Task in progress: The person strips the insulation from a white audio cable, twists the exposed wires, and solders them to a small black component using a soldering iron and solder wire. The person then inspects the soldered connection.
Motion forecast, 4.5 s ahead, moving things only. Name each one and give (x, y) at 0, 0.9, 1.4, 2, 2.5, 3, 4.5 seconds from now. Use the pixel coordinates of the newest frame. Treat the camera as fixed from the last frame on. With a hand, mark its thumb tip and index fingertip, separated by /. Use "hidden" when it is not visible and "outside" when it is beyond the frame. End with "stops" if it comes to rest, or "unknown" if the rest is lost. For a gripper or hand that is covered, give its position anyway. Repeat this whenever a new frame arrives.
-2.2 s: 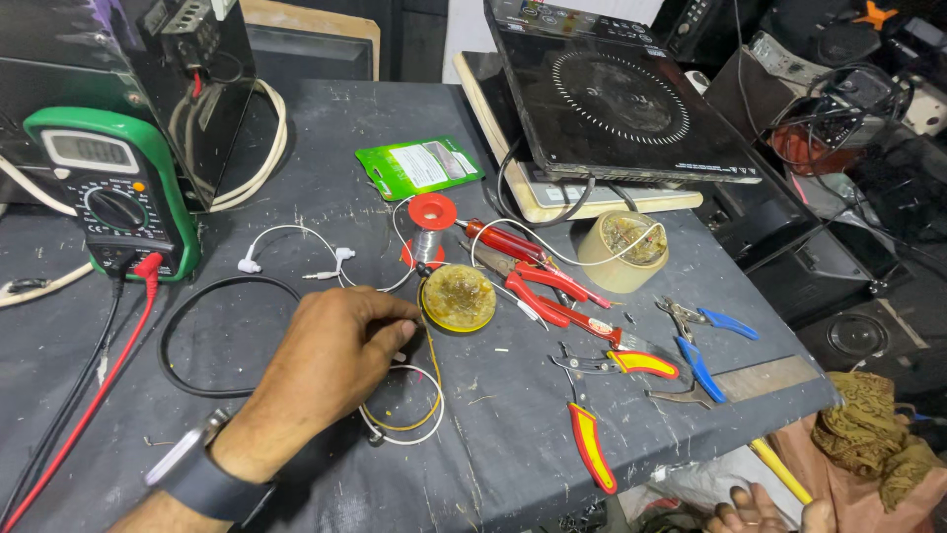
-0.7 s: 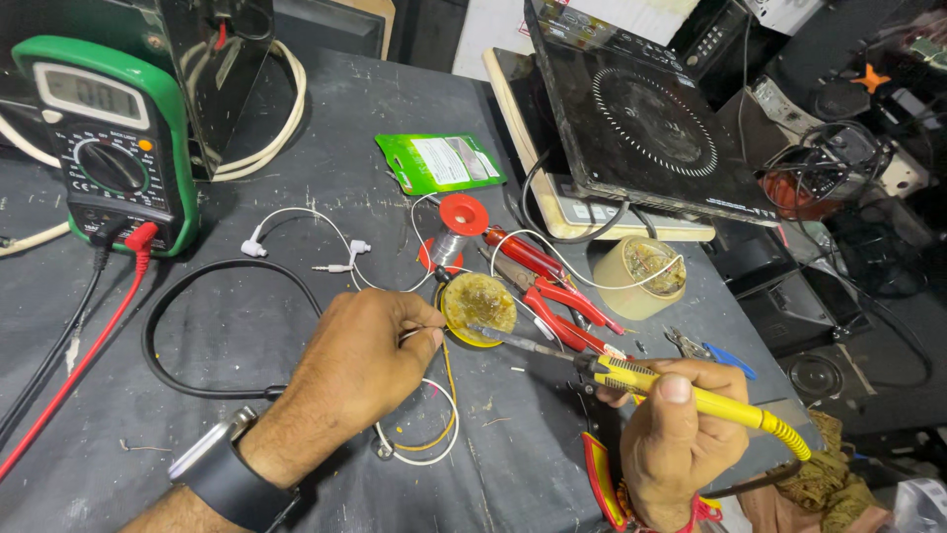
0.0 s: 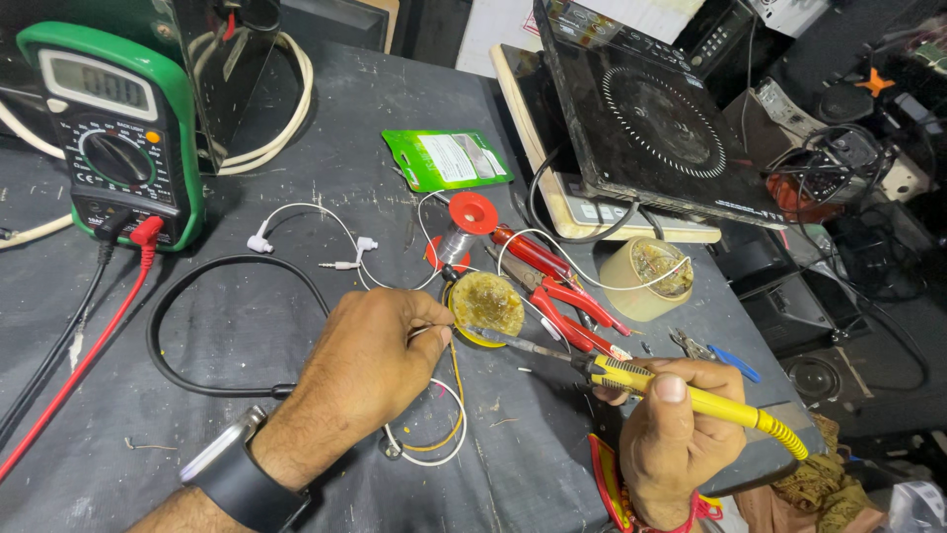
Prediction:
yellow soldering iron: (645, 383) (677, 396) (642, 397) (644, 409) (636, 406) (662, 416) hidden
right hand: (672, 379)/(668, 373) (718, 408)/(707, 392) (665, 402)/(671, 386) (672, 430)/(677, 410) (667, 423)/(667, 403) (701, 443)/(703, 415) outside

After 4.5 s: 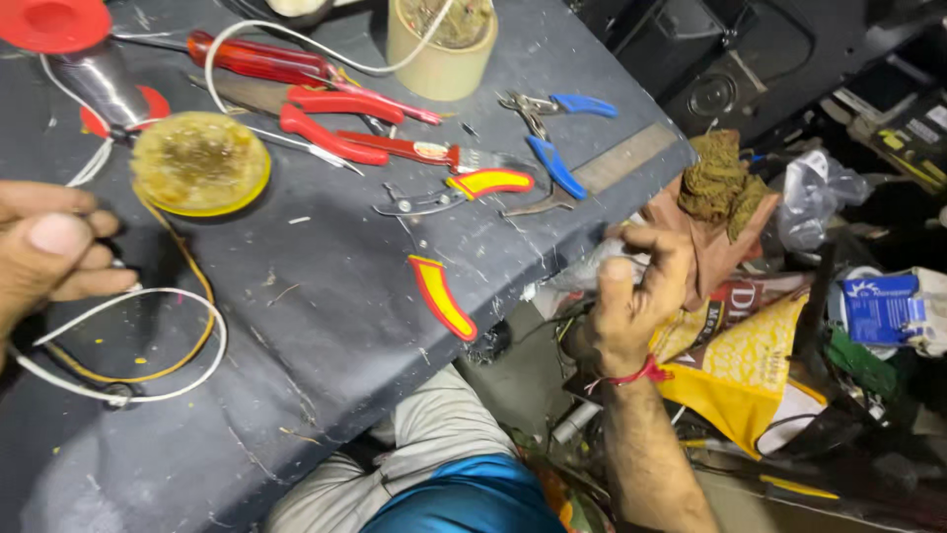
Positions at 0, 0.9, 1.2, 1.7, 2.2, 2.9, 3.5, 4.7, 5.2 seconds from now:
white audio cable: hidden (7, 324) outside (2, 358) outside outside outside outside outside
blue-handled wire cutters: (550, 127) (531, 83) (176, 257) (108, 295) (139, 300) (386, 37) (340, 46) stops
right hand: (603, 255)/(626, 229) (478, 175)/(493, 39) (234, 341)/(136, 189) (203, 374)/(75, 231) (212, 383)/(163, 272) (383, 64)/outside (86, 210)/(85, 194) (101, 194)/(110, 200) (91, 198)/(102, 205)

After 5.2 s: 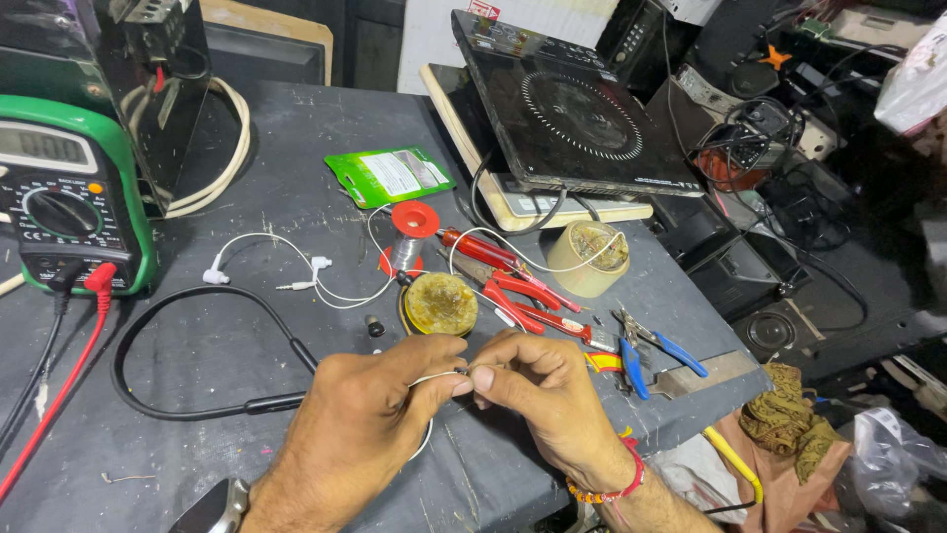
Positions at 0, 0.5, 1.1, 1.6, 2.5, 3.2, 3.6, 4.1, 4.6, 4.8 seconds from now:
white audio cable: (431, 378) (425, 375) (438, 431) (432, 438) (470, 391) (482, 402) (483, 409) (472, 418) (483, 427) (487, 427)
blue-handled wire cutters: (639, 341) (639, 341) (640, 356) (671, 354) (541, 468) (539, 462) (540, 468) (545, 477) (533, 486) (537, 486)
left hand: (459, 384)/(452, 347) (453, 383)/(448, 335) (453, 397)/(456, 325) (464, 398)/(465, 321) (463, 414)/(487, 335) (470, 428)/(497, 343) (485, 426)/(486, 327) (486, 429)/(461, 310) (482, 436)/(471, 325) (483, 439)/(473, 324)
right hand: (482, 374)/(474, 377) (486, 391)/(474, 371) (605, 413)/(670, 327) (627, 391)/(694, 327) (534, 522)/(530, 406) (539, 525)/(527, 405) (524, 532)/(528, 409) outside/(529, 445) outside/(523, 429) outside/(523, 447)

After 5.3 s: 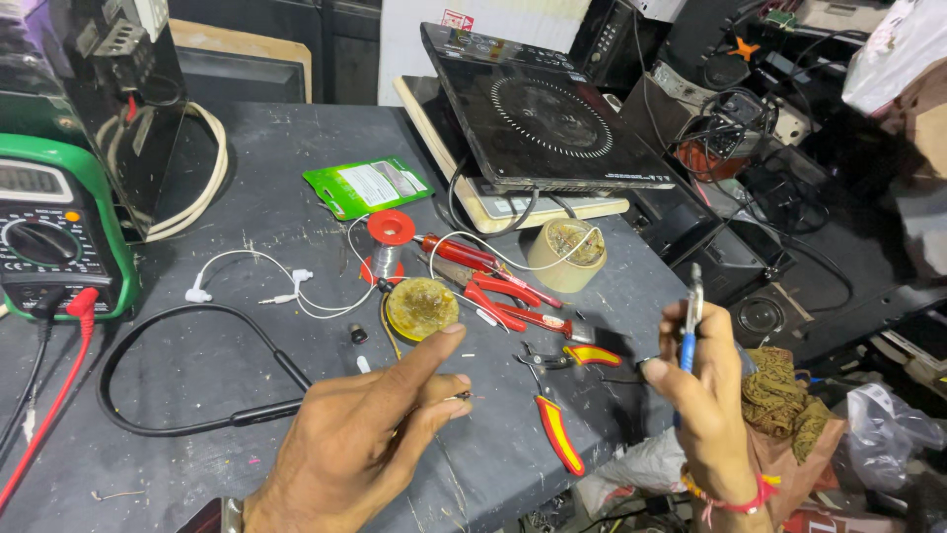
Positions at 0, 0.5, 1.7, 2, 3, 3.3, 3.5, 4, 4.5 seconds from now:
white audio cable: (451, 397) (417, 383) (435, 398) (433, 401) (414, 393) (416, 392) (415, 394) (441, 406) (415, 406)
blue-handled wire cutters: (690, 338) (642, 317) stops
left hand: (454, 407)/(449, 324) (440, 391)/(437, 332) (462, 416)/(459, 375) (460, 418)/(466, 394) (448, 401)/(455, 381) (450, 400)/(454, 381) (451, 402)/(456, 384) (453, 413)/(460, 394) (403, 343)/(404, 324)
right hand: (653, 368)/(672, 316) (606, 332)/(626, 305) (475, 405)/(478, 401) (479, 400)/(480, 397) (488, 401)/(482, 385) (485, 406)/(480, 395) (487, 402)/(480, 398) (486, 392)/(480, 391) (710, 392)/(706, 375)

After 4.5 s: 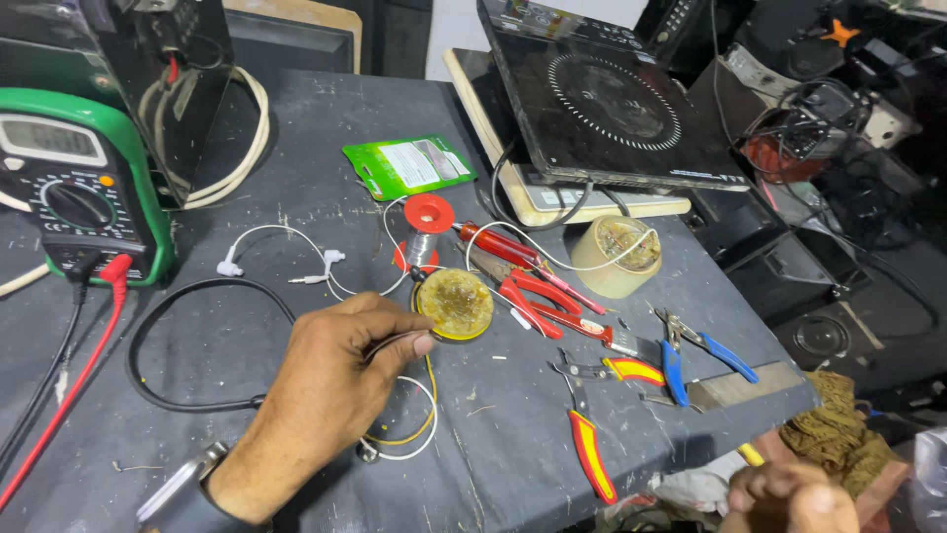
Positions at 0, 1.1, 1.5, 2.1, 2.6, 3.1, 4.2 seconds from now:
white audio cable: (434, 407) (429, 380) (426, 371) stops
yellow soldering iron: (752, 456) (654, 356) (627, 329) (587, 335) (576, 333) (601, 327) (574, 329)
left hand: (427, 340)/(429, 319) (427, 301)/(425, 291) (421, 301)/(420, 291) (412, 318)/(420, 294) (404, 321)/(419, 297) (409, 325)/(421, 294) (416, 304)/(416, 295)
right hand: (757, 423)/(753, 403) (717, 368)/(703, 362) (675, 345)/(666, 346) (620, 354)/(622, 354) (608, 347)/(612, 349) (641, 341)/(635, 344) (602, 349)/(605, 348)

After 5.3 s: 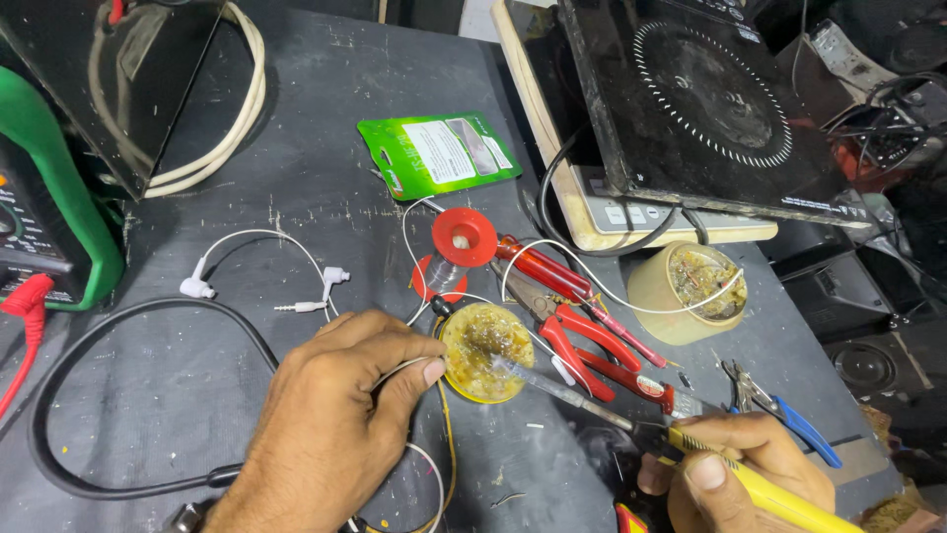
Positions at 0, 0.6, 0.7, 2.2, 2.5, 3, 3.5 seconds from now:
yellow soldering iron: (681, 441) (642, 444) (636, 443) (657, 446) (636, 444) stops
left hand: (432, 369)/(435, 352) (426, 378)/(426, 366) (426, 379)/(426, 369) (428, 374)/(427, 362) (427, 374)/(427, 363) (427, 377)/(426, 370) (427, 375)/(428, 362)
right hand: (705, 452)/(695, 440) (650, 452)/(651, 437) (642, 453)/(647, 436) (667, 452)/(666, 434) (645, 458)/(647, 438) stops

